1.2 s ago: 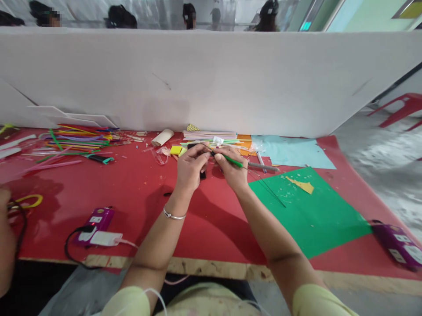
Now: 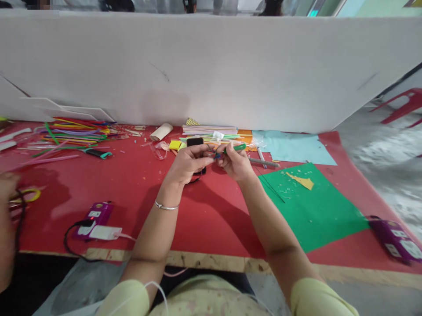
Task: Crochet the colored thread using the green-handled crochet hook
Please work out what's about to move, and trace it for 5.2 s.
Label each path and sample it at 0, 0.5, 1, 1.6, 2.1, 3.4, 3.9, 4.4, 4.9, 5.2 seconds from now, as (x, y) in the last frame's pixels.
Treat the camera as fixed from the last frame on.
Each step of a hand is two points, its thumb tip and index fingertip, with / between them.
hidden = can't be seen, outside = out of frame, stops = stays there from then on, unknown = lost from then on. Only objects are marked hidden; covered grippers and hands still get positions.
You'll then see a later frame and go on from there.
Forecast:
green-handled crochet hook: (235, 149) (234, 148) (235, 148) (234, 147) (234, 147) (239, 149) (230, 163) (223, 174) (234, 159) (237, 152)
colored thread piece: (217, 155) (216, 156) (216, 157) (216, 159) (215, 159) (214, 160) (209, 152) (206, 152) (208, 152) (211, 152)
left hand: (215, 161)/(217, 147) (212, 161)/(215, 148) (211, 163)/(216, 150) (211, 163)/(216, 151) (211, 163)/(216, 152) (212, 162)/(213, 152) (206, 156)/(209, 146) (205, 151)/(204, 142) (206, 152)/(205, 143) (209, 154)/(207, 144)
right hand: (228, 141)/(220, 150) (229, 137)/(221, 152) (231, 134)/(222, 153) (230, 135)/(223, 153) (230, 136)/(223, 153) (227, 146)/(220, 159) (214, 161)/(211, 163) (205, 166)/(204, 164) (219, 155)/(212, 159) (228, 145)/(217, 152)

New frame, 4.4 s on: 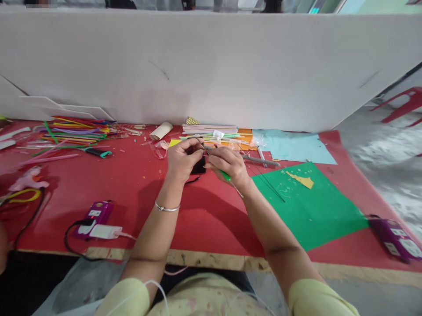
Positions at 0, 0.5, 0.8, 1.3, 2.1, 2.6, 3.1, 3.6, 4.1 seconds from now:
green-handled crochet hook: (223, 173) (234, 158) (238, 151) (239, 151) (239, 149) (239, 150) (239, 150) (239, 149) (232, 148)
colored thread piece: (206, 151) (209, 152) (211, 151) (213, 152) (215, 153) stops
left hand: (205, 151)/(204, 141) (206, 151)/(205, 142) (209, 153)/(207, 143) (210, 154)/(209, 145) (211, 155)/(211, 147) (211, 156)/(212, 148) stops
right hand: (205, 166)/(204, 163) (219, 154)/(212, 158) (228, 144)/(217, 151) (230, 143)/(219, 151) (234, 142)/(222, 152) (233, 142)/(221, 154) (233, 144)/(222, 156) (233, 142)/(223, 155) (231, 132)/(222, 152)

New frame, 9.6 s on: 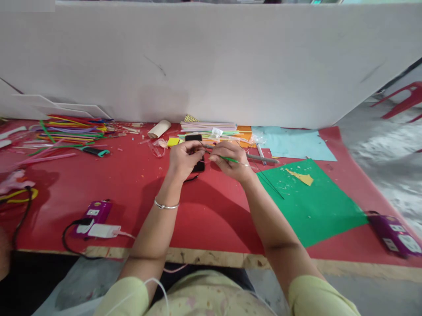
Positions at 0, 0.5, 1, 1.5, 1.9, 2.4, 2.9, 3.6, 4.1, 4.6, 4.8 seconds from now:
green-handled crochet hook: (228, 159) (222, 170) (238, 145) (239, 145) (238, 145) (237, 145) (238, 145) (238, 146) (239, 146) (236, 147) (232, 150)
right hand: (210, 159)/(209, 160) (205, 164)/(203, 160) (230, 138)/(220, 147) (231, 137)/(221, 147) (230, 137)/(221, 148) (230, 138)/(222, 149) (230, 139)/(221, 151) (228, 140)/(219, 152) (227, 140)/(219, 151) (223, 144)/(214, 152) (219, 147)/(211, 153)

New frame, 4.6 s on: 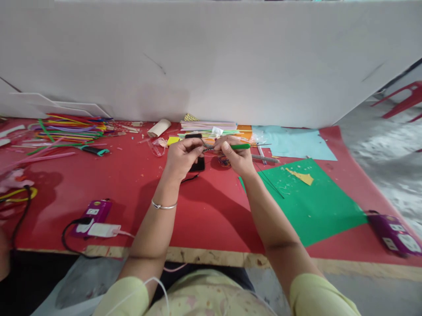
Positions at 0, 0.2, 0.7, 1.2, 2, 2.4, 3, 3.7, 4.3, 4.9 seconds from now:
green-handled crochet hook: (236, 147) (232, 149) (236, 146) (237, 145) (236, 143) (236, 143) (237, 144) (226, 165) (224, 166) (218, 170)
right hand: (223, 143)/(214, 151) (219, 146)/(211, 152) (224, 141)/(214, 148) (226, 139)/(216, 148) (230, 135)/(220, 146) (230, 135)/(220, 146) (225, 139)/(217, 148) (208, 160)/(205, 152) (206, 157)/(204, 149) (205, 158)/(200, 150)

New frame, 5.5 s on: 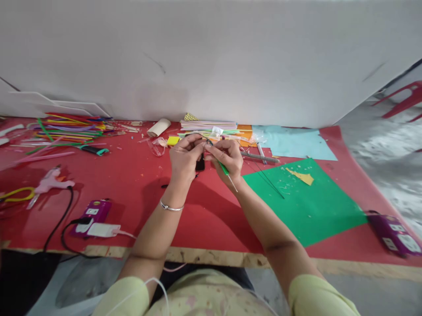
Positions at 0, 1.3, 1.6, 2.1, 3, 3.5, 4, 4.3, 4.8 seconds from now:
green-handled crochet hook: (223, 168) (231, 158) (233, 152) (234, 149) (233, 148) (231, 151) (226, 159) (230, 154) (232, 155)
left hand: (209, 142)/(202, 137) (201, 149)/(200, 142) (201, 149)/(201, 142) (201, 146)/(200, 141) (209, 149)/(204, 138) (210, 145)/(204, 136) (209, 146)/(204, 138) (207, 147)/(204, 137) (202, 147)/(203, 137)
right hand: (207, 155)/(205, 146) (211, 159)/(207, 153) (217, 152)/(209, 150) (219, 149)/(210, 148) (226, 140)/(216, 144) (219, 139)/(214, 142) (214, 152)/(207, 148) (220, 150)/(211, 145) (217, 154)/(210, 146)

